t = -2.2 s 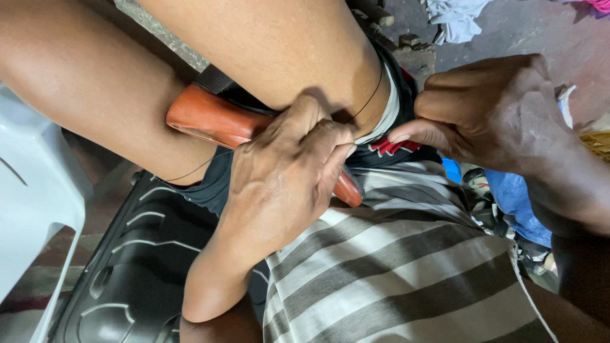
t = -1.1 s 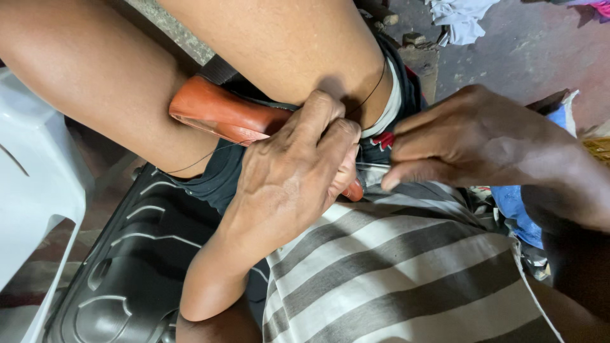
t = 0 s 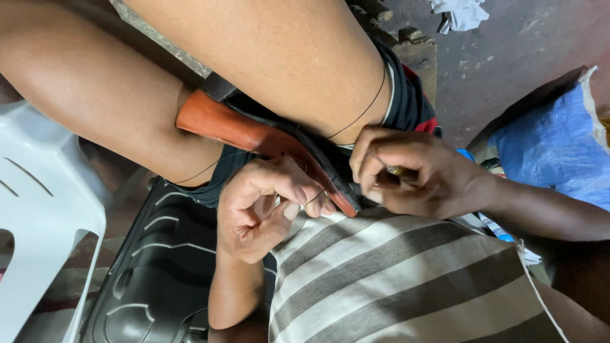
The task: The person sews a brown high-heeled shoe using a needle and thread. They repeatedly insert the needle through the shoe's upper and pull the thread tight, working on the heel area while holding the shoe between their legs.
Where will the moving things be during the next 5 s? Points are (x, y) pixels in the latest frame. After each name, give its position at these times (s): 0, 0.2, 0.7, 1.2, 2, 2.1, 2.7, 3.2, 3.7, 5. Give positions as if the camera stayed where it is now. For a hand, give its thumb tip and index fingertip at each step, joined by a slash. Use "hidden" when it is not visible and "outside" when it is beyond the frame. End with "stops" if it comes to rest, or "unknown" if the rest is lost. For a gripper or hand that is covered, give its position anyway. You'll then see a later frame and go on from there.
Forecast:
brown high-heeled shoe: (269, 141) (272, 140) (262, 142) (266, 147) (259, 151) (259, 150) (264, 151) (267, 147) (267, 142) (277, 138)
sewing awl needle: (395, 171) (402, 152) (396, 152) (402, 158) (394, 169) hidden hidden hidden (370, 161) (380, 154)
black thread: (362, 114) (362, 114) (360, 104) (336, 174) (327, 186) (329, 185) (352, 160) (367, 183) (179, 199) (230, 170)
left hand: (297, 199)/(299, 195) (287, 200)/(289, 202) (307, 180)/(327, 163) (376, 208)/(363, 119) (346, 193)/(345, 144) (354, 194)/(349, 138) (357, 197)/(335, 122) (365, 194)/(341, 103) (254, 179)/(235, 161) (166, 185)/(154, 185)
right hand: (377, 195)/(370, 195) (373, 173)/(364, 162) (400, 189)/(404, 192) (363, 188)/(366, 174) (353, 191)/(345, 177) (345, 180)/(341, 166) (467, 133)/(461, 109) (385, 165)/(368, 130) (352, 198)/(342, 135) (359, 196)/(352, 138)

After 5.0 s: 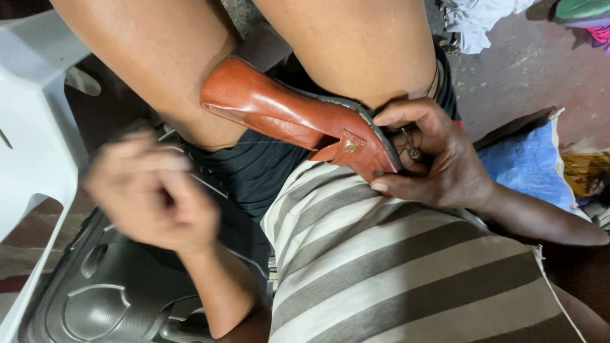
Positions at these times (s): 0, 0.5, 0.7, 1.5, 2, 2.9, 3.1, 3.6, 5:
brown high-heeled shoe: (305, 116) (313, 124) (309, 126) (309, 119) (312, 121) (310, 125) (310, 126) (308, 127) (287, 167)
sewing awl needle: (410, 145) (406, 157) (410, 155) (421, 146) (417, 145) (400, 145) (400, 144) hidden hidden
black thread: (257, 139) (228, 126) (227, 120) (218, 130) (241, 155) hidden hidden hidden (403, 113)
left hand: (186, 145)/(174, 142) (321, 152)/(304, 143) (264, 159)/(249, 161) (304, 157)/(299, 144) (137, 168)/(133, 165) (308, 142)/(283, 167) (295, 141)/(284, 167) (314, 155)/(303, 148) (314, 247)/(318, 202)
right hand: (380, 186)/(385, 125) (387, 201)/(390, 113) (426, 205)/(418, 113) (402, 199)/(407, 135) (401, 200)/(405, 146) (393, 201)/(392, 144) (398, 196)/(395, 150) (468, 118)/(459, 137) (491, 170)/(468, 151)

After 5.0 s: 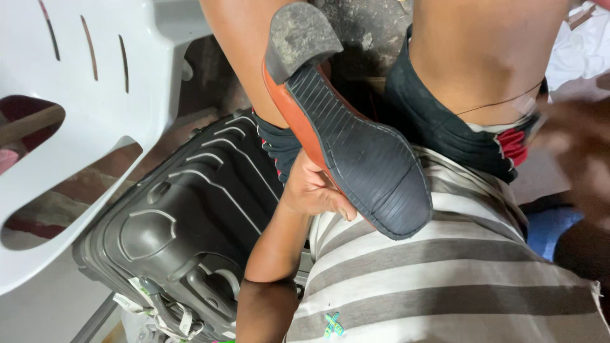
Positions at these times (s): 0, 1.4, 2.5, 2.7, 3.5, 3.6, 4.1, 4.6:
brown high-heeled shoe: (341, 135) (357, 113) (359, 111) (358, 110) (386, 114) (385, 115) (368, 112) (370, 116)
sewing awl needle: hidden (420, 160) hidden hidden (471, 159) (470, 164) (449, 156) (436, 163)
black thread: (496, 103) (496, 103) (496, 103) (496, 103) (476, 101) (474, 101) (464, 100) (470, 108)
left hand: (346, 216)/(361, 174) (406, 173)/(394, 146) (403, 165)/(398, 143) (375, 153)/(370, 137) (345, 156)/(334, 148) (327, 158)/(319, 154) (372, 134)/(379, 126) (387, 146)/(397, 142)
right hand: (536, 186)/(513, 167) (461, 188)/(431, 152) (447, 180)/(427, 146) (453, 178)/(438, 151) (487, 166)/(472, 146) (485, 170)/(471, 148) (471, 166)/(461, 152) (471, 185)/(456, 164)

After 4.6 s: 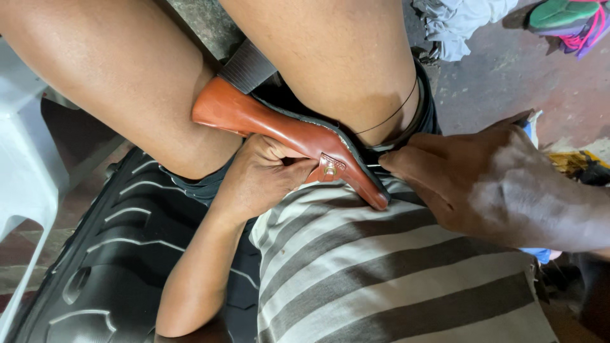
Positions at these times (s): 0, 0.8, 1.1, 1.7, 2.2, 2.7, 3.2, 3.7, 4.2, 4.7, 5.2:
brown high-heeled shoe: (294, 131) (288, 137) (287, 132) (280, 126) (286, 132) (288, 132) (294, 131) (294, 134) (261, 124) (265, 130) (280, 141)
sewing awl needle: (376, 166) (373, 162) (370, 164) (361, 159) (366, 162) hidden hidden hidden (397, 167) hidden hidden
black thread: (393, 114) (384, 116) (385, 117) (384, 110) (386, 112) (381, 111) (376, 113) (400, 93) (396, 89) (387, 113) (405, 120)
left hand: (322, 160)/(330, 153) (321, 164)/(330, 159) (321, 162)/(329, 157) (316, 154)/(326, 148) (313, 159)/(323, 150) (304, 159)/(309, 153) (326, 180)/(301, 151) (394, 151)/(394, 137) (326, 168)/(334, 136) (336, 158)/(358, 123) (361, 179)/(386, 137)
right hand: (414, 183)/(395, 164) (419, 171)/(395, 155) (415, 184)/(389, 163) (394, 171)/(377, 153) (418, 145)/(392, 134) (389, 160)/(423, 140) (424, 137)/(464, 114) (412, 162)/(447, 135) (376, 174)/(372, 167) (395, 158)/(386, 143) (467, 187)/(462, 187)

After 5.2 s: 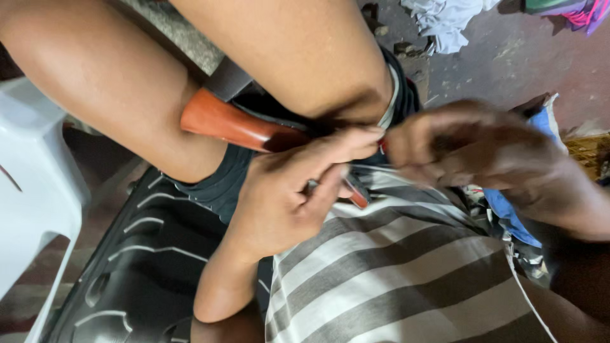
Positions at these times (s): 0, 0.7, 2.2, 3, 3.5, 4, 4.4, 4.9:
brown high-heeled shoe: (267, 136) (270, 132) (270, 130) (281, 123) (285, 134) (289, 131) (281, 130) (276, 134)
sewing awl needle: hidden hidden hidden hidden (382, 164) (379, 136) (403, 104) (365, 112)
black thread: (386, 110) (376, 189) (349, 109) (164, 160) (190, 165) (206, 152) (181, 142) (159, 146)
left hand: (349, 170)/(365, 126) (380, 194)/(370, 89) (283, 174)/(258, 172) (256, 167)/(263, 155) (299, 159)/(263, 177) (283, 168)/(271, 170) (297, 162)/(291, 150) (288, 167)/(281, 154)
right hand: (450, 172)/(449, 173) (447, 90)/(443, 72) (346, 197)/(340, 138) (355, 189)/(353, 129) (389, 207)/(369, 110) (412, 139)/(416, 149) (401, 132)/(393, 153) (366, 120)/(377, 144)

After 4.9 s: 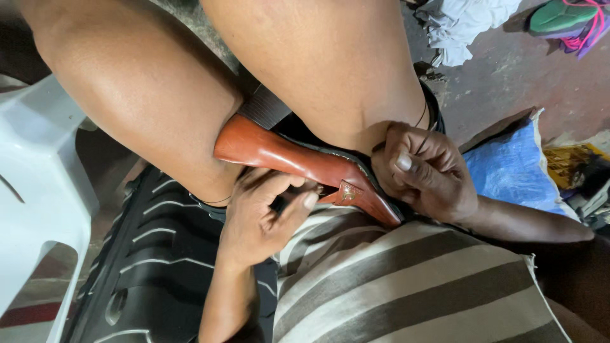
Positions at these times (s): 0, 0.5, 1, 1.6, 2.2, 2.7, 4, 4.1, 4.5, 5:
brown high-heeled shoe: (307, 164) (310, 177) (304, 188) (296, 174) (290, 154) (294, 149) (318, 134) (321, 143) (309, 159) (301, 157)
sewing awl needle: (400, 148) (464, 155) (361, 249) (369, 219) (370, 190) hidden (412, 164) (409, 174) (395, 178) (376, 182)
black thread: (217, 200) (473, 174) (473, 174) (473, 174) (473, 174) (473, 174) (188, 260) (170, 283) (216, 248) (418, 153)
left hand: (316, 195)/(310, 182) (352, 243)/(353, 223) (342, 258)/(346, 231) (356, 233)/(349, 209) (365, 207)/(342, 176) (370, 193)/(343, 160) (289, 218)/(278, 215) (256, 224)/(263, 220) (315, 184)/(318, 173) (335, 186)/(340, 174)
right hand: (405, 158)/(409, 177) (467, 167)/(431, 151) (409, 250)/(389, 242) (425, 228)/(382, 211) (416, 206)/(377, 179) (385, 191)/(379, 173) (427, 179)/(411, 155) (427, 178)/(406, 161) (410, 183)/(388, 166) (405, 185)/(388, 177)

